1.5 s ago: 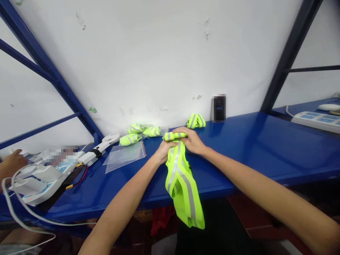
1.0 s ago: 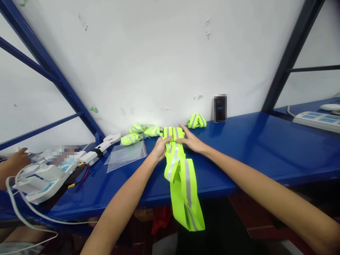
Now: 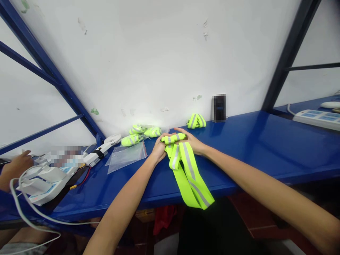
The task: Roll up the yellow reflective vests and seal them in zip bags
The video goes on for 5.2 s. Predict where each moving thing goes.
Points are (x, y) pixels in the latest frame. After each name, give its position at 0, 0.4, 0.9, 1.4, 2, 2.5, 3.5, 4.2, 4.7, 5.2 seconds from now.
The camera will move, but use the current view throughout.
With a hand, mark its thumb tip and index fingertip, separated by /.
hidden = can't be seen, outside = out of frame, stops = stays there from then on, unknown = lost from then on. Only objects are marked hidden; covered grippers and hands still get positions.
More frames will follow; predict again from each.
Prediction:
yellow reflective vest: (184, 164) (181, 163) (183, 158) (182, 162) (182, 161) (184, 158) (183, 158) (179, 147) (177, 150) (178, 149)
left hand: (173, 141)/(169, 137) (169, 136)/(169, 130) (173, 140)/(168, 127) (174, 139)/(168, 137) (175, 140)/(168, 137) (178, 143)/(174, 135) (175, 139)/(174, 135) (179, 139)/(181, 137) (182, 149)/(181, 142) (170, 134)/(178, 136)
right hand: (176, 142)/(173, 130) (175, 138)/(172, 134) (179, 133)/(176, 130) (187, 134)/(175, 131) (180, 144)/(177, 133) (181, 145)/(178, 133) (177, 142)/(176, 134) (182, 136)/(181, 122) (182, 140)/(177, 128) (183, 142)/(173, 138)

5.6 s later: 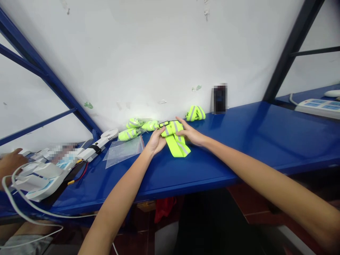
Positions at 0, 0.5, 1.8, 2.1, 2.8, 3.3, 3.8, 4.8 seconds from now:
yellow reflective vest: (175, 137) (173, 136) (167, 128) (166, 131) (175, 136) (178, 136) (182, 134) (190, 130)
clear zip bag: (125, 152) (125, 152) (125, 152) (125, 152) (125, 152) (125, 152) (130, 148) (161, 142)
left hand: (168, 127)/(171, 122) (167, 129)/(160, 119) (167, 130)/(160, 121) (167, 133)/(161, 122) (173, 141)/(172, 128) (172, 140)/(176, 127) (145, 147)/(144, 133) (182, 147)/(179, 130)
right hand: (177, 134)/(175, 117) (173, 137)/(176, 119) (175, 133)/(176, 121) (174, 141)/(170, 134) (177, 128)/(175, 130) (177, 126)/(176, 130) (179, 125)/(179, 126) (187, 120)/(188, 124)

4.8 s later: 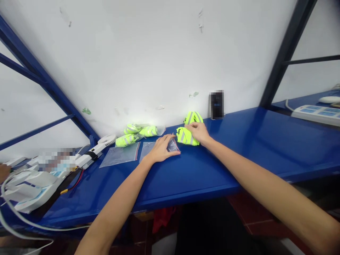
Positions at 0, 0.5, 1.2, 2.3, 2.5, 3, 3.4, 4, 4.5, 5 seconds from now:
yellow reflective vest: (188, 136) (183, 136) (183, 149) (182, 136) (181, 139) (179, 143) (179, 142) (171, 141) (162, 143) (155, 145)
clear zip bag: (158, 149) (159, 151) (157, 147) (161, 144) (159, 146) (160, 146) (163, 144) (159, 144) (161, 146) (162, 147)
left hand: (180, 153)/(177, 137) (178, 153)/(172, 130) (169, 147)/(174, 132) (172, 147)/(170, 137) (176, 154)/(172, 136) (178, 155)/(175, 132) unknown
right hand: (185, 126)/(186, 131) (181, 127)/(180, 130) (176, 141)/(175, 142) (182, 126)/(182, 128) (181, 128)/(181, 131) (177, 132)/(179, 137) (183, 128)/(180, 127) (173, 139)/(173, 132) (174, 136)/(174, 138) (169, 140)/(167, 145)

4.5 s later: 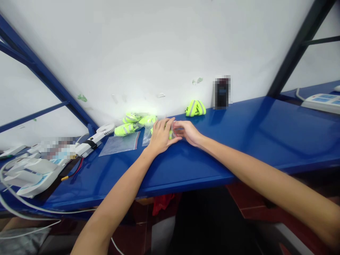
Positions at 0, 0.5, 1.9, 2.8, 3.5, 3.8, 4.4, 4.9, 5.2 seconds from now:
yellow reflective vest: (162, 132) (155, 134) (167, 151) (168, 152) (169, 152) (170, 152) (170, 152) (169, 154) (168, 155)
clear zip bag: (161, 134) (162, 135) (167, 152) (168, 150) (170, 151) stops
left hand: (181, 138)/(175, 119) (176, 133)/(172, 114) (170, 132)/(170, 138) (168, 129)/(165, 131) (171, 131)/(171, 131) (171, 131)/(171, 131) (172, 131)/(171, 131) (168, 133)/(166, 134) (171, 135)/(169, 136)
right hand: (174, 125)/(174, 127) (169, 129)/(167, 134) (177, 135)/(179, 137) (176, 131)/(174, 132) (173, 132)/(173, 133) (173, 132)/(172, 133) (174, 132)/(173, 133) (183, 136)/(185, 140) (192, 141)/(198, 146)

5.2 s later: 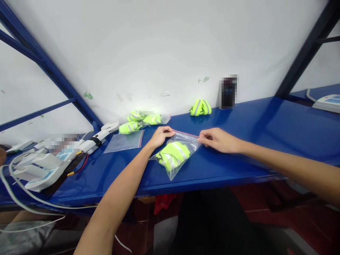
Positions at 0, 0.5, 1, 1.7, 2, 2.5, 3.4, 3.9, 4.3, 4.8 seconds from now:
yellow reflective vest: (173, 154) (169, 123) (160, 113) stops
clear zip bag: (176, 152) (167, 122) (162, 113) stops
yellow reflective vest: (201, 108) (201, 108) (201, 108) (195, 114) (178, 134) (185, 134) (177, 149) (185, 160) (186, 164) (187, 173)
left hand: (176, 134)/(173, 135) (161, 121)/(165, 124) (164, 122)/(168, 127) (168, 126)/(172, 129) (172, 130)/(174, 128) (174, 133)/(179, 128) (172, 130)/(168, 118) (166, 122)/(169, 123) (162, 121)/(170, 119) (170, 127)/(171, 125)
right hand: (198, 141)/(204, 145) (175, 87)/(176, 96) (176, 110)/(174, 114) (193, 110)/(194, 110) (175, 132)/(175, 127) (191, 116)/(190, 115) (184, 131)/(181, 120) (182, 126)/(177, 126) stops

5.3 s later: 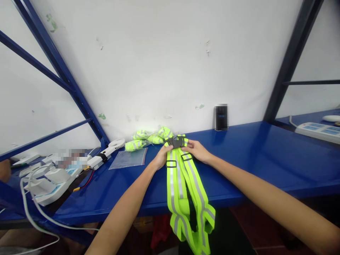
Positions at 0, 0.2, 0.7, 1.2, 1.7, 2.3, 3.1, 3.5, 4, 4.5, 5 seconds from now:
left hand: (174, 146)/(178, 142) (176, 149)/(177, 141) (167, 142)/(169, 141) (174, 148)/(173, 143) (175, 149)/(173, 147) (173, 149)/(173, 145) (173, 148)/(173, 144) (171, 147)/(171, 142) (176, 146)/(177, 147) (175, 146)/(174, 140) (175, 145)/(174, 139)
right hand: (182, 149)/(179, 144) (183, 145)/(180, 143) (172, 144)/(171, 140) (176, 146)/(173, 144) (176, 147)/(173, 140) (176, 150)/(171, 139) (175, 149)/(171, 139) (175, 145)/(171, 136) (178, 144)/(174, 135) stops

